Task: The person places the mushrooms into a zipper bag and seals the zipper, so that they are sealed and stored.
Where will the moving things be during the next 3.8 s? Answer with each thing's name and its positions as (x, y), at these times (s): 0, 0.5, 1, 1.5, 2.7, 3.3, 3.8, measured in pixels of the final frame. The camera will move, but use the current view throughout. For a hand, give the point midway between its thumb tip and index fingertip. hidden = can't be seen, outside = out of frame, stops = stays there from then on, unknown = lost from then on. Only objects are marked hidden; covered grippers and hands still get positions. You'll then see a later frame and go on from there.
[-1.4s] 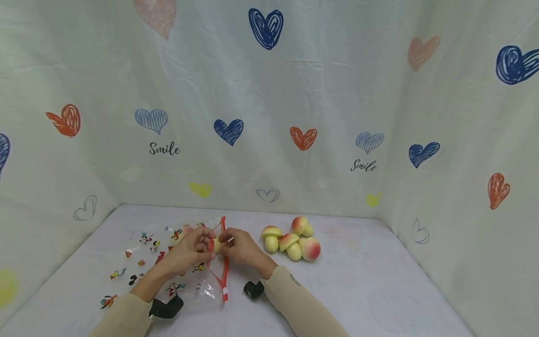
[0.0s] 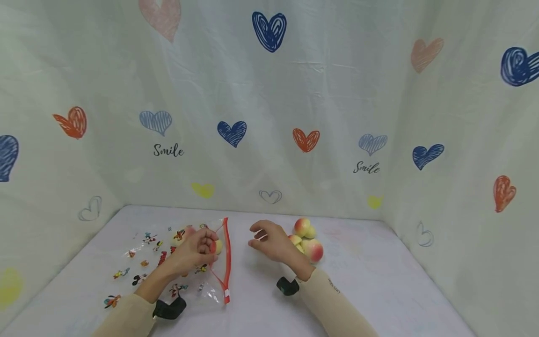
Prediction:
right hand: (245, 239) (270, 239) (286, 239) (297, 235) (307, 238) (306, 246) (303, 252)

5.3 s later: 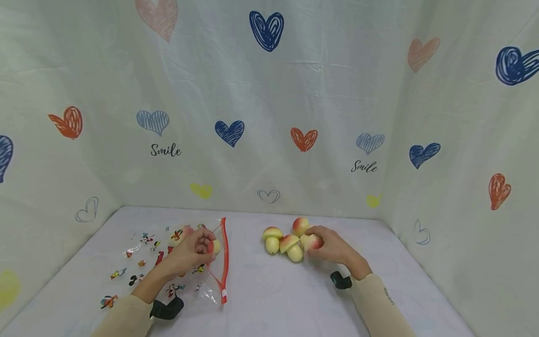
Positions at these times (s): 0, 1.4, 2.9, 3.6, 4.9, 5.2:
yellow toy mushroom with red cap: (312, 242) (299, 243) (282, 253) (276, 250) (247, 248) (242, 247)
right hand: (305, 245) (290, 246) (274, 256) (268, 257) (238, 253) (231, 251)

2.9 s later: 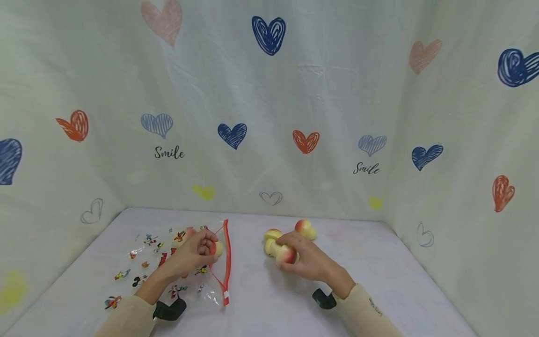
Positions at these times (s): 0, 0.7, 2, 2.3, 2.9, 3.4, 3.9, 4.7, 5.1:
yellow toy mushroom with red cap: (285, 255) (278, 252) (249, 249) (244, 248) (232, 246) (229, 245) stops
right hand: (276, 257) (270, 258) (240, 254) (234, 252) (222, 248) (220, 247) (221, 250) (225, 252) (225, 252)

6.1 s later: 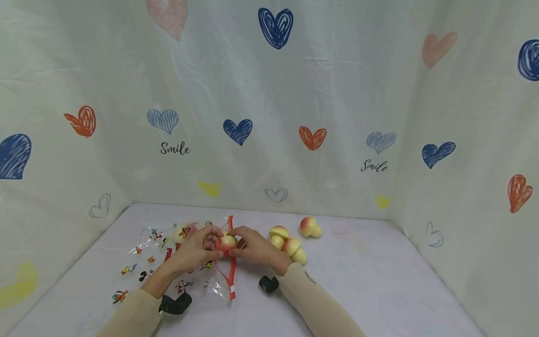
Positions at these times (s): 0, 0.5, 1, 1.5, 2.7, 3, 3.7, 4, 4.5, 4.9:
right hand: (224, 246) (221, 246) (221, 244) (224, 247) (234, 244) (245, 244) (276, 245) (283, 245) (290, 249) (292, 250)

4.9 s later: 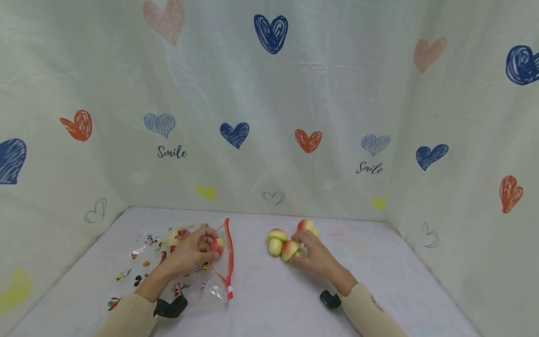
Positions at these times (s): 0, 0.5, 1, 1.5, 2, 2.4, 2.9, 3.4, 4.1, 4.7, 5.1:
yellow toy mushroom with red cap: (292, 251) (293, 250) (293, 250) (292, 252) (292, 252) (293, 250) (294, 248) (290, 249) (282, 249) (271, 251) (259, 250)
right hand: (289, 253) (291, 252) (292, 253) (291, 254) (292, 253) (293, 251) (293, 248) (289, 249) (282, 251) (268, 250) (257, 250)

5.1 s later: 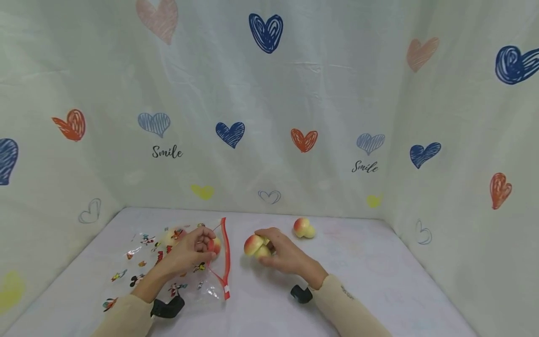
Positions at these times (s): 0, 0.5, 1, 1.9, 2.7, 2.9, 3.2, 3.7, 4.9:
yellow toy mushroom with red cap: (257, 248) (243, 251) (236, 255) (225, 261) (220, 261) (218, 262) (219, 261) (217, 262) (210, 266)
right hand: (254, 249) (240, 251) (232, 255) (224, 261) (217, 263) (215, 262) (218, 261) (221, 263) (223, 258)

